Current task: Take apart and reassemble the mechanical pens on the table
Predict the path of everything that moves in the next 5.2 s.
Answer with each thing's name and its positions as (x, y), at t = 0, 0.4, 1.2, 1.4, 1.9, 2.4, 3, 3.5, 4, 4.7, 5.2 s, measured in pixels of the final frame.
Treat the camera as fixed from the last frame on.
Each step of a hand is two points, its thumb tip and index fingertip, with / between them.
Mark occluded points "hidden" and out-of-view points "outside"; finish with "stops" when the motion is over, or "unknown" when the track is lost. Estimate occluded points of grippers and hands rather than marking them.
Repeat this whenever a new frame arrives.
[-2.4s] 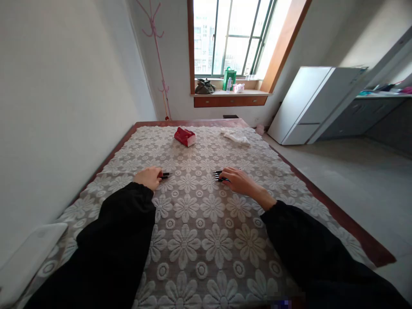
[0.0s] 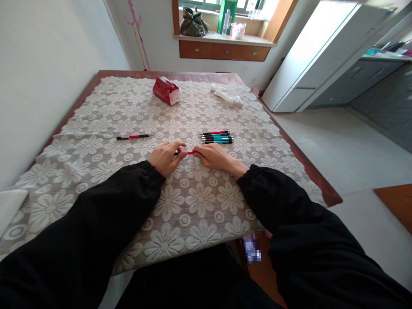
red pen barrel: (191, 153) (191, 152) (202, 147) (202, 146) (200, 150) (200, 151) (200, 152) (196, 147) (199, 147) (197, 149) (196, 150)
left hand: (186, 153)/(185, 150) (185, 152)/(184, 152) (180, 151)/(183, 149) (178, 149)/(182, 148) (179, 151)/(183, 148) (176, 149)/(180, 148) (179, 151)/(183, 150) (177, 152)/(184, 149) (179, 150)/(184, 149) (185, 156)/(186, 152) (182, 154)/(186, 154)
right hand: (195, 154)/(196, 157) (195, 153)/(194, 154) (202, 150)/(200, 149) (204, 148)/(202, 148) (197, 151)/(197, 152) (199, 151)/(199, 153) (200, 153)/(200, 154) (199, 151)/(193, 149) (200, 148)/(197, 150) (199, 150)/(195, 152) (195, 153)/(192, 153)

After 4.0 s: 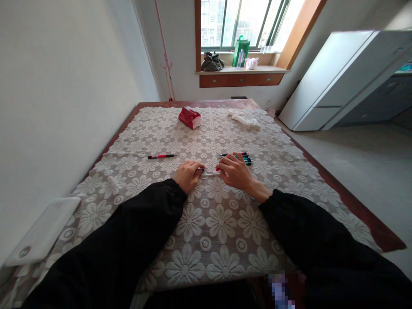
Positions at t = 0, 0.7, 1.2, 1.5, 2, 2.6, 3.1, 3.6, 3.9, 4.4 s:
left hand: (200, 171)/(204, 170) (205, 176)/(206, 172) (202, 175)/(206, 174) (203, 175)/(205, 174) (202, 175)/(206, 174) (199, 176)/(202, 176) (201, 176)/(202, 176) (204, 177)/(205, 176) stops
right hand: (220, 169)/(217, 171) (218, 171)/(215, 173) (215, 174)/(212, 173) (215, 174)/(214, 174) (215, 174)/(213, 174) (216, 174)/(217, 175) (217, 174)/(217, 176) (213, 176)/(213, 176) (216, 171)/(214, 172) (219, 167)/(217, 170)

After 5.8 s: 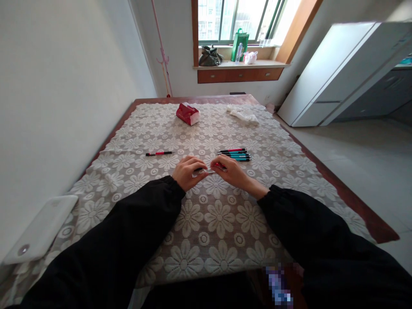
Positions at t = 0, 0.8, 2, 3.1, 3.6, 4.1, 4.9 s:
red pen barrel: (218, 166) (213, 166) (229, 151) (218, 162) (212, 169) (212, 168) (211, 172)
thin white pen refill: (210, 173) (209, 171) (214, 172) (212, 164) (209, 169) stops
left hand: (208, 173)/(207, 169) (204, 168)/(203, 168) (205, 174)/(204, 173) (198, 165)/(198, 164) (205, 170)/(204, 168) (204, 169)/(203, 169) (205, 171)/(204, 172)
right hand: (211, 167)/(212, 168) (212, 168)/(209, 169) (227, 151)/(223, 148) (215, 164)/(213, 164) (209, 172)/(207, 172) stops

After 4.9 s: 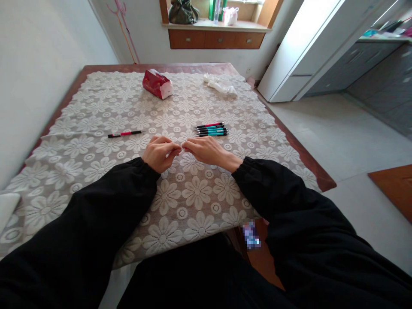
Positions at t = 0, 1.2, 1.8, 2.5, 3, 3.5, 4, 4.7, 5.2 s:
red pen barrel: (187, 149) (187, 149) (187, 150) (187, 148) (197, 140) (200, 137) (196, 140) (195, 142) (194, 144)
black pen grip section: (172, 149) (172, 149) (172, 149) (172, 149) (172, 149) (174, 145) (171, 137) stops
thin white pen refill: (182, 148) (183, 148) (183, 147) (181, 146) (183, 140) (186, 135) (185, 138) (184, 140) (183, 140)
left hand: (180, 149)/(180, 151) (181, 151)/(183, 149) (181, 150)/(180, 149) (181, 148)/(178, 144) (164, 137)/(170, 131) (171, 148)/(172, 145) (167, 142)/(173, 135) (168, 143)/(177, 137) (167, 143)/(178, 137)
right hand: (186, 149)/(185, 150) (186, 150)/(186, 150) (184, 151)/(184, 149) (185, 148)/(182, 150) (187, 141)/(187, 143) (190, 136)/(190, 138) (192, 140)/(189, 142) (191, 142)/(188, 144) (190, 144)/(188, 146)

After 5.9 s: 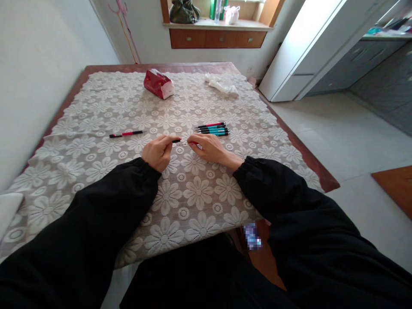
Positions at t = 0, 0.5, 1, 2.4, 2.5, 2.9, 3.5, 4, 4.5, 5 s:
black pen grip section: (176, 141) (177, 141) (177, 141) (176, 142) (176, 141) (177, 141) (181, 145) stops
left hand: (171, 143)/(181, 139) (172, 144)/(181, 140) (172, 144)/(181, 139) (170, 145)/(181, 141) (170, 145)/(181, 140) (170, 145)/(181, 140) (177, 146)/(185, 142) (181, 149)/(183, 143) (180, 144)/(174, 136) (175, 140)/(168, 137)

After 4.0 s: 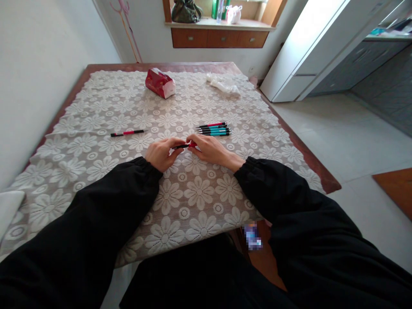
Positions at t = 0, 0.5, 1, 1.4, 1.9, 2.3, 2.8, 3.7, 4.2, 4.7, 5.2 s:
left hand: (182, 149)/(184, 143) (182, 144)/(175, 136) (176, 140)/(170, 137) (175, 140)/(170, 137) (182, 146)/(181, 145) (183, 149)/(182, 145) (182, 147)/(182, 149) (184, 148)/(183, 145) (183, 147)/(181, 150) (185, 151)/(184, 147) (184, 147)/(183, 152)

